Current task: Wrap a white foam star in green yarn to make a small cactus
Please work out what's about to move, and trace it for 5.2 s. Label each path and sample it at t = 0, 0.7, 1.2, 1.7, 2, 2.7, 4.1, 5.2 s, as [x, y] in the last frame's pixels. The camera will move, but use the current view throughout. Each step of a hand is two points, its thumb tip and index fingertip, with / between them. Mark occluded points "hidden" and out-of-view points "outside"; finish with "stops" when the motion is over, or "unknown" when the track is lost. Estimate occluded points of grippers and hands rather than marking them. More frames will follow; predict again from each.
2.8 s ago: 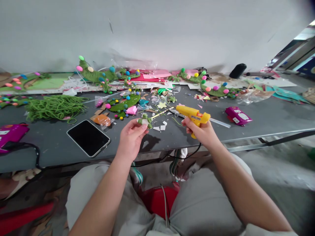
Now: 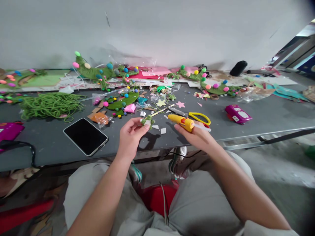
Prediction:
yellow hot glue gun: [183, 122] [178, 133] [180, 135] [184, 131] [186, 124] [179, 134] [190, 123] [186, 127]
foam star wrapped in green yarn: [148, 121] [149, 123] [151, 123] [153, 123] [153, 123] [150, 122] [151, 122] [156, 126]
left hand: [150, 126]/[144, 123] [151, 125]/[147, 124] [153, 124]/[151, 126] [155, 124]/[151, 125] [154, 124]/[151, 124] [153, 123]/[151, 124] [153, 123]/[151, 123] [158, 126]/[155, 127]
right hand: [175, 125]/[180, 131] [172, 139]/[181, 139] [177, 140]/[181, 138] [177, 135]/[188, 137] [178, 127]/[182, 133] [177, 138]/[181, 135] [188, 123]/[184, 134] [182, 130]/[190, 141]

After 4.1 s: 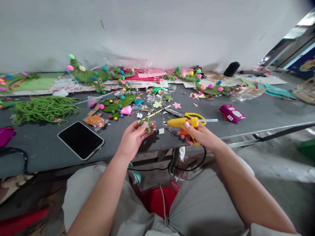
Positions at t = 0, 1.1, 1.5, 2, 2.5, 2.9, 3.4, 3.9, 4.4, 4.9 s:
yellow hot glue gun: [185, 123] [182, 127] [196, 116] [194, 110] [182, 106] [164, 105] [172, 101] [212, 92] [198, 100] [197, 101]
foam star wrapped in green yarn: [147, 123] [152, 127] [154, 129] [147, 123] [142, 121] [135, 121] [143, 120] [116, 120] [104, 120] [119, 119]
left hand: [149, 125]/[147, 125] [154, 127]/[151, 129] [156, 129]/[154, 130] [149, 124]/[146, 125] [145, 122]/[141, 123] [139, 124]/[134, 120] [144, 123]/[139, 120] [113, 121]/[109, 116] [100, 125]/[95, 115] [117, 123]/[112, 117]
right hand: [184, 123]/[180, 134] [178, 131]/[186, 142] [190, 119]/[194, 131] [190, 111]/[194, 121] [169, 110]/[173, 115] [156, 112]/[160, 117] [165, 107]/[168, 110] [204, 96]/[207, 102] [191, 105]/[197, 108] [192, 118]/[194, 120]

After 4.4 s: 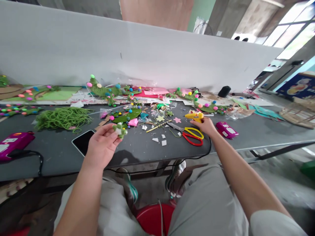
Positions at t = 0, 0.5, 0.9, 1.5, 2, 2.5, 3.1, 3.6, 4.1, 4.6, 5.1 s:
foam star wrapped in green yarn: [120, 130] [130, 130] [139, 131] [151, 134] [147, 144] [141, 144] [145, 146] stops
long strand of green yarn: hidden hidden hidden hidden hidden hidden hidden [83, 120] [97, 116] [111, 124] [137, 113]
short green yarn scrap: [174, 134] [174, 134] [169, 134] [167, 128] [177, 137] stops
left hand: [118, 134]/[113, 126] [130, 133]/[125, 128] [138, 134]/[134, 128] [152, 136]/[147, 131] [146, 145]/[143, 140] [140, 143]/[138, 140] [114, 133]/[114, 134] [84, 123]/[84, 121] [96, 115]/[96, 117] [111, 123]/[112, 125] [107, 121]/[105, 124]
right hand: [190, 121]/[195, 123] [191, 132]/[192, 134] [174, 135]/[174, 137] [169, 129]/[167, 127] [172, 126]/[170, 126] [158, 130]/[157, 130] [152, 132]/[151, 130] [148, 136]/[147, 136] [144, 140]/[144, 141] [110, 123]/[112, 128] [164, 105]/[163, 109]

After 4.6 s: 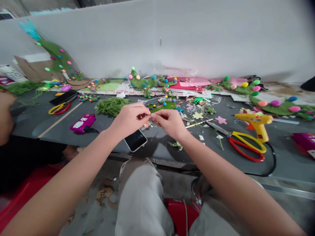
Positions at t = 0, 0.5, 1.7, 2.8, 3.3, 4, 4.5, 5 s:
long strand of green yarn: [150, 116] [177, 107] [146, 117] [145, 107] [226, 86] [179, 135] [183, 139] [183, 133]
left hand: [151, 115]/[151, 117] [146, 113]/[144, 115] [133, 119]/[133, 120] [123, 116]/[125, 116] [119, 112]/[116, 108] [168, 137]/[169, 130] [183, 143]/[181, 139] [172, 133]/[171, 131]
right hand: [150, 115]/[151, 121] [216, 100]/[212, 105] [159, 119]/[158, 114] [184, 103]/[179, 110] outside [189, 143]/[186, 142] [184, 141]/[182, 141] [197, 138]/[196, 140]

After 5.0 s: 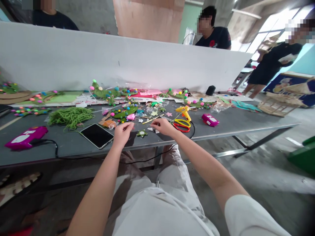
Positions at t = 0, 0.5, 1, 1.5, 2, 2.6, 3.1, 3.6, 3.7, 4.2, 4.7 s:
yellow hot glue gun: [183, 110] [183, 110] [183, 111] [184, 111] [171, 111] [153, 125] stops
long strand of green yarn: [142, 124] [127, 124] [135, 125] [135, 125] [135, 126] [138, 130] [140, 132] stops
left hand: [134, 124]/[134, 125] [121, 121]/[122, 121] [130, 124]/[130, 125] [130, 124]/[131, 125] [131, 124]/[132, 126] [137, 129]/[138, 129] [138, 131]/[140, 131] stops
right hand: [152, 126]/[152, 127] [166, 105]/[168, 102] [172, 106]/[173, 114] [182, 118]/[187, 118] [169, 115]/[170, 118] [151, 130]/[156, 134] stops

